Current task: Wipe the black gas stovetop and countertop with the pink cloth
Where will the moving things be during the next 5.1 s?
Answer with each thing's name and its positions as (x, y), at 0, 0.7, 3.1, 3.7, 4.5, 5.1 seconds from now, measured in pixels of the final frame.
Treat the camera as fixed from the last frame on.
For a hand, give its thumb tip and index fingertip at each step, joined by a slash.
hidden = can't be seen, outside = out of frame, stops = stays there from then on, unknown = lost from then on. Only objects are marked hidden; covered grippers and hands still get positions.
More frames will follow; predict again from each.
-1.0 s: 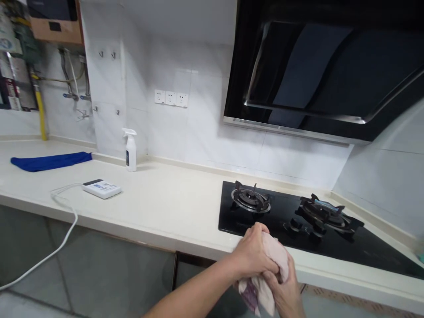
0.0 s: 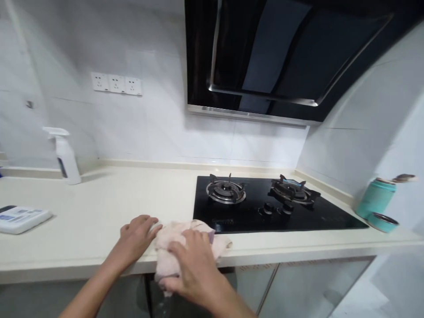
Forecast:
pink cloth with purple patch: (185, 247) (275, 245) (334, 264) (173, 286) (342, 270) (209, 296)
right hand: (155, 289)/(166, 249) (273, 249)/(270, 237) (337, 246)/(329, 250) (192, 270)/(182, 261) (340, 255)/(338, 256) (215, 283)/(210, 274)

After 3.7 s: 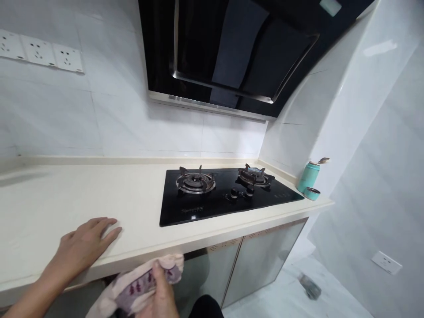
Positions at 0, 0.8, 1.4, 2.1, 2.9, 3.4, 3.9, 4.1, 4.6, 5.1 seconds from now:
pink cloth with purple patch: (138, 286) (287, 235) (178, 285) outside outside (135, 288) (119, 300) (112, 305) outside (61, 312)
left hand: (115, 227)/(115, 222) (118, 228)/(117, 224) (114, 239)/(121, 235) outside outside (132, 272)/(145, 262) unknown
right hand: (159, 265)/(148, 259) (286, 224)/(285, 225) (184, 271)/(180, 265) outside (205, 226)/(207, 217) stops

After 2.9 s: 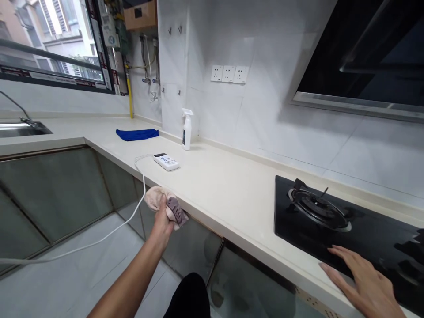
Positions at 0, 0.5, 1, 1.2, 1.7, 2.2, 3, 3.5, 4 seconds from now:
pink cloth with purple patch: (166, 205) (249, 260) (235, 256) (230, 254) (179, 221) (211, 232) (279, 257) (219, 197) hidden
left hand: (165, 196)/(170, 194) (250, 246)/(257, 245) unknown

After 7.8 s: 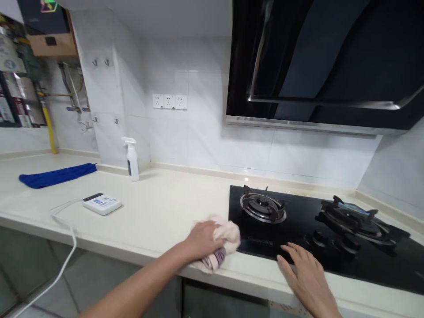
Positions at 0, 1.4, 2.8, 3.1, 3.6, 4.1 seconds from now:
pink cloth with purple patch: (217, 241) (210, 272) (146, 237) (201, 260) (244, 290) outside
left hand: (224, 241)/(222, 229) (221, 282)/(227, 251) (161, 225)/(152, 214) (216, 254)/(211, 231) (250, 299)/(258, 271) (311, 316)/(310, 291)
right hand: (281, 259)/(281, 249) (278, 259)/(280, 249) (279, 259)/(280, 249) (279, 259)/(280, 248) (298, 286)/(291, 278) (357, 305)/(355, 297)

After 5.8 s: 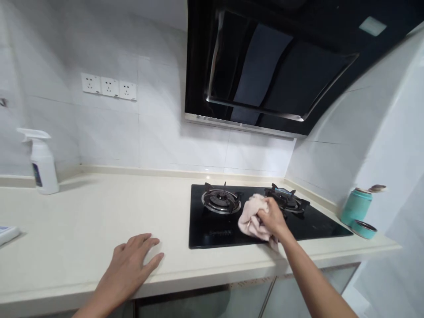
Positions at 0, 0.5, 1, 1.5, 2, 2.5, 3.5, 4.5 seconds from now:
pink cloth with purple patch: (256, 218) (254, 212) (251, 207) (242, 221) (211, 210) (200, 241) (314, 219) (271, 203)

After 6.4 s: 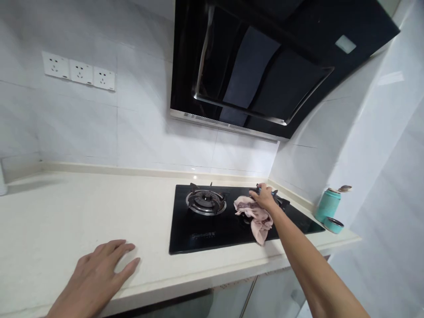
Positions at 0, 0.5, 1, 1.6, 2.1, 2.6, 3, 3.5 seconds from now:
pink cloth with purple patch: (256, 216) (254, 221) (259, 233) (279, 229) (293, 226) (255, 234) (220, 240) (233, 204)
right hand: (254, 190)/(261, 186) (256, 213)/(251, 212) (267, 244)/(261, 230) unknown

